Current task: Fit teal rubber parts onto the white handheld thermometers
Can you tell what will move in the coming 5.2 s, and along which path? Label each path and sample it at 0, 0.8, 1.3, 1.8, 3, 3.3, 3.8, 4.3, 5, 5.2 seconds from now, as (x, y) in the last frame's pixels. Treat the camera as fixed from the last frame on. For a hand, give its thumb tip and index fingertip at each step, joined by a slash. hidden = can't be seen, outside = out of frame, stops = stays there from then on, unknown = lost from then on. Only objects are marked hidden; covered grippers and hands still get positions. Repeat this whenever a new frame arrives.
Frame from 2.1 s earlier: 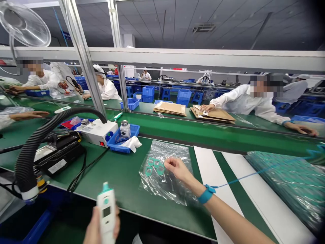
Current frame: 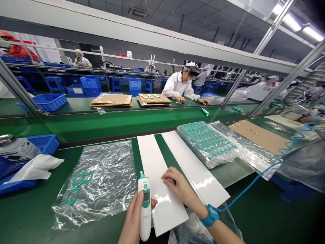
white and teal handheld thermometer: (145, 206) (145, 207) (135, 208) (129, 211) (125, 213) (123, 214) (120, 215) (117, 214) (119, 228) (121, 227)
teal rubber screen frame: (146, 199) (146, 199) (135, 199) (129, 202) (125, 204) (123, 205) (120, 206) (118, 210) (122, 220) (124, 220)
left hand: (142, 191)/(147, 194) (142, 191)/(149, 193) (129, 191)/(141, 199) (121, 194)/(135, 201) (136, 209)/(133, 193) (133, 210)/(131, 196) (126, 213)/(125, 190) (110, 202)/(123, 211) (117, 201)/(131, 211) (121, 203)/(130, 211)
right hand: (166, 179)/(162, 181) (163, 182)/(160, 183) (143, 188)/(147, 192) (126, 195)/(131, 199) (129, 198)/(131, 189) (127, 202)/(131, 191) (126, 204)/(129, 193) (124, 206)/(127, 199) (125, 204)/(123, 194) (126, 207)/(127, 195)

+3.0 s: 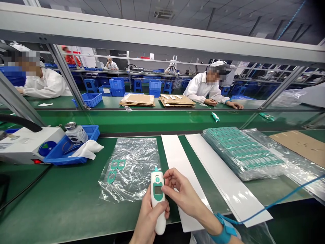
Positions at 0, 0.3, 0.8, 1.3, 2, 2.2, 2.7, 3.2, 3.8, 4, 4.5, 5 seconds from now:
white and teal handheld thermometer: (158, 200) (157, 199) (154, 200) (152, 199) (154, 211) (156, 211) (157, 203) (158, 200) (156, 199) (156, 198) (154, 201) (140, 196)
teal rubber screen frame: (158, 192) (157, 192) (154, 193) (152, 196) (156, 205) (158, 205) (160, 201) (161, 197) (158, 195) (158, 196) (156, 194) (141, 192)
left hand: (168, 199)/(163, 185) (167, 199)/(163, 187) (160, 200)/(154, 181) (145, 187)/(156, 198) (152, 188)/(161, 200) (155, 190)/(160, 200) (120, 182)/(126, 177) (151, 198)/(156, 192) (148, 197)/(154, 193) (148, 198)/(154, 192) (148, 200)/(154, 192) (144, 209)/(139, 189)
right hand: (162, 187)/(163, 180) (160, 190)/(163, 181) (160, 191)/(163, 184) (159, 193)/(161, 188) (161, 191)/(156, 183) (162, 194)/(159, 185) (173, 204)/(170, 190) (167, 187)/(165, 180) (163, 180)/(160, 176) (163, 183)/(159, 176) (159, 177)/(155, 174) (149, 178)/(146, 169)

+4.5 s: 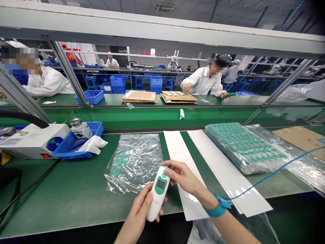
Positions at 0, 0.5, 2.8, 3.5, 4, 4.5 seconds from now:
white and teal handheld thermometer: (159, 192) (145, 188) (66, 183) stops
white and teal handheld thermometer: hidden hidden outside (78, 233) (126, 205) (138, 218)
teal rubber screen frame: (160, 185) (146, 184) (71, 174) stops
teal rubber screen frame: hidden hidden (122, 161) (116, 173) (124, 199) (139, 212)
left hand: (153, 190)/(158, 184) (149, 199)/(143, 182) outside (65, 222)/(90, 215) (118, 190)/(133, 192) (137, 198)/(145, 204)
right hand: (163, 169)/(159, 167) (153, 170)/(150, 163) (128, 155)/(129, 159) (116, 167)/(124, 170) (126, 186)/(131, 191) (143, 200)/(144, 186)

